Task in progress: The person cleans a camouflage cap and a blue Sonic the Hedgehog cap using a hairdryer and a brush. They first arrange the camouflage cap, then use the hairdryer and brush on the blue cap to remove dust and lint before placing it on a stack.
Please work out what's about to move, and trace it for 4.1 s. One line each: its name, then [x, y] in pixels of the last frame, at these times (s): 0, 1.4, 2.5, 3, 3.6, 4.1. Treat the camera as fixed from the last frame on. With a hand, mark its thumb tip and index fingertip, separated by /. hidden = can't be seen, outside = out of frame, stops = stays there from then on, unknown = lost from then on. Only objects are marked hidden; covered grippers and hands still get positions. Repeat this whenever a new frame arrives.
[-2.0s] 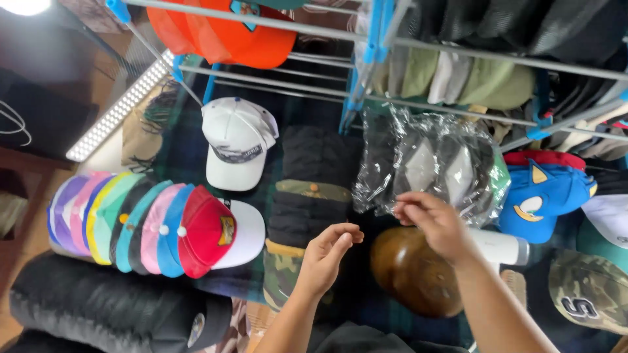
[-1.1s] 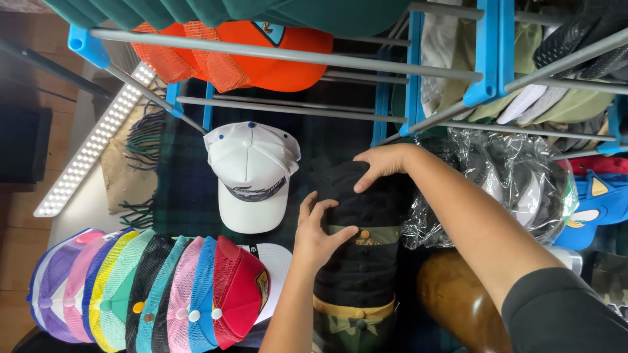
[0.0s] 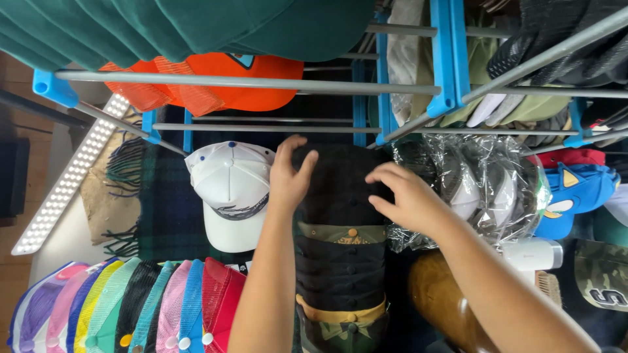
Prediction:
stack of black and camouflage caps: [341, 250] [342, 249] [342, 237] [341, 241] [341, 238] [344, 229]
left hand: [314, 151]/[304, 141] [327, 222]/[323, 211] [306, 198]/[304, 200] [319, 236]/[316, 233] [309, 204]/[309, 202] [381, 259]/[377, 251]
right hand: [374, 201]/[369, 182] [367, 227]/[363, 225] [370, 198]/[367, 194] [383, 247]/[373, 236] [372, 211]/[369, 209] [410, 225]/[402, 219]

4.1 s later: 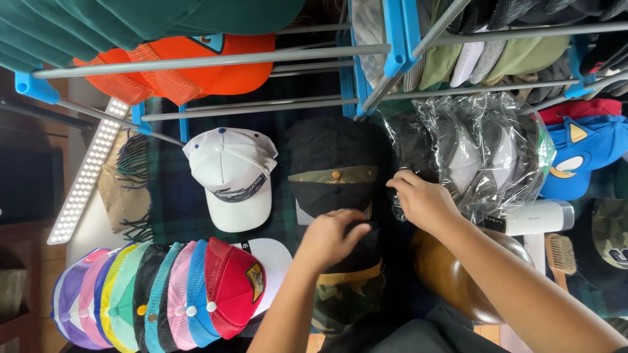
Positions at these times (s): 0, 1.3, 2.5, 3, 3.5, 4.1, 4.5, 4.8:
stack of black and camouflage caps: [336, 201] [334, 207] [339, 210] [339, 214] [340, 220] stops
left hand: [368, 226]/[366, 219] [345, 123]/[332, 132] [293, 113]/[291, 120] [295, 124]/[291, 123] [317, 228]/[314, 225] [304, 193]/[305, 195] [302, 224]/[299, 224] [301, 231]/[301, 224]
right hand: [399, 192]/[392, 187] [367, 125]/[363, 124] [369, 121]/[374, 124] [369, 124]/[372, 123] [366, 227]/[362, 219] [365, 197]/[363, 192] [369, 219]/[362, 213] [363, 223]/[359, 209]

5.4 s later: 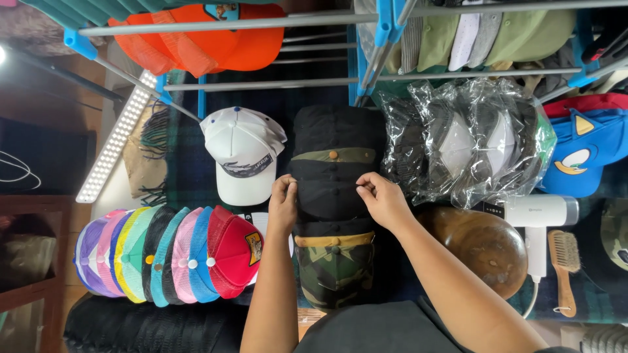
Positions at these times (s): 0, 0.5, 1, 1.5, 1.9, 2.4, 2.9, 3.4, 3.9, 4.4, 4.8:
stack of black and camouflage caps: [334, 201] [335, 201] [334, 200] [335, 201] [335, 195] [335, 192] stops
left hand: [291, 183]/[295, 183] [298, 207]/[296, 196] [306, 210]/[296, 195] [304, 211]/[303, 209] [304, 215]/[305, 211] [302, 191]/[304, 192] [300, 216]/[301, 211] [295, 206]/[298, 206] [312, 252]/[302, 234] [302, 242]/[292, 221] [296, 179]/[290, 167]
right hand: [361, 190]/[360, 184] [368, 189]/[365, 187] [360, 173]/[361, 173] [364, 205]/[363, 203] [367, 212]/[365, 207] [367, 197]/[369, 189] [358, 209]/[359, 206] [365, 209]/[365, 206] [370, 255]/[383, 234] [378, 237]/[387, 212] [369, 194]/[377, 192]

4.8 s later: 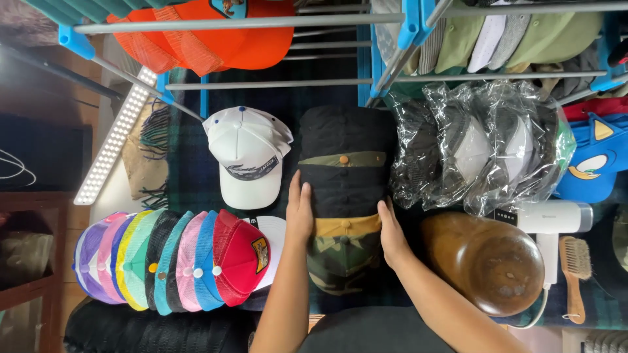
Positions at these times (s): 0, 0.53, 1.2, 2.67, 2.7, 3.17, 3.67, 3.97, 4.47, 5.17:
camouflage cap with S logo: [621, 240] [621, 240] [621, 240] [621, 240] [621, 240] [621, 240] [621, 240] [618, 232] outside [437, 337]
left hand: [304, 184]/[297, 171] [298, 165]/[295, 157] [298, 171]/[296, 172] [337, 289]/[311, 273] [342, 288]/[316, 271] [390, 295]/[373, 280] outside outside [613, 341]/[605, 325] [389, 350]/[381, 320]
right hand: [380, 201]/[387, 197] [345, 161]/[344, 151] [335, 151]/[341, 154] [387, 278]/[394, 244] [386, 282]/[396, 247] [513, 348]/[472, 322] outside [618, 263]/[619, 267] outside [522, 320]/[500, 312]

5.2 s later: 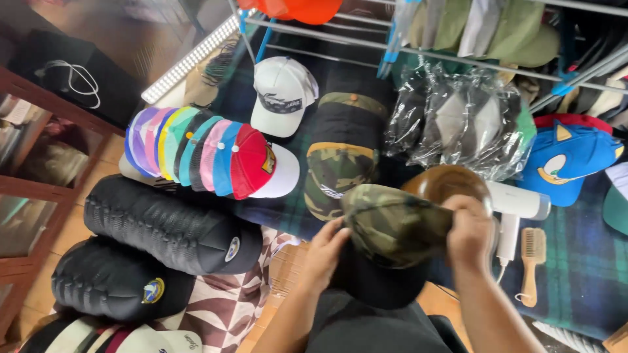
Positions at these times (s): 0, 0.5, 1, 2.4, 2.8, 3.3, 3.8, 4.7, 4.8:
camouflage cap with S logo: [391, 235] [334, 182] [333, 177] [347, 173] stops
blue Sonic cap: [564, 159] [564, 159] [564, 159] [564, 159] [564, 159] outside [499, 189] [473, 211] [467, 211]
left hand: [349, 230]/[349, 217] [306, 196]/[298, 182] [311, 194]/[307, 185] [510, 185]/[511, 183] [509, 184]/[512, 181] [513, 184]/[513, 180] [426, 165]/[466, 181] [444, 157]/[460, 156] [450, 155]/[465, 155]
right hand: [459, 217]/[444, 212] [374, 170]/[378, 164] [351, 172]/[371, 170] [575, 234]/[565, 226] [571, 197]/[559, 202] [625, 217]/[622, 203] [531, 212]/[509, 198] [500, 238]/[505, 233] [490, 244]/[494, 239]

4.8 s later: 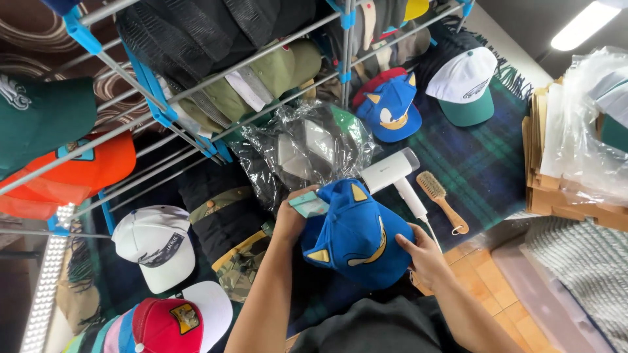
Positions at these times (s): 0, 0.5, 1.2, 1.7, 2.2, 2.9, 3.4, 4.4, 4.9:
blue Sonic cap: [357, 235] [352, 241] [353, 237] [350, 232] [351, 238] [350, 243] [350, 242] [364, 222] [355, 231]
wooden brush: [441, 200] [441, 200] [441, 200] [441, 200] [441, 200] [441, 200] [439, 195] [400, 240] [403, 248]
left hand: [311, 203]/[321, 192] [333, 188]/[332, 191] [305, 216]/[312, 208] [299, 219]/[311, 205] [304, 212]/[309, 203] [302, 235]/[305, 222] [305, 247]/[309, 242] [331, 212]/[325, 204] [333, 216]/[319, 201]
right hand: [397, 237]/[400, 224] [386, 261]/[386, 262] [395, 214]/[389, 204] [351, 198]/[343, 189] [378, 207]/[370, 197] [392, 269]/[388, 265] [439, 212]/[438, 203] [419, 254]/[411, 234] [416, 273]/[412, 251]

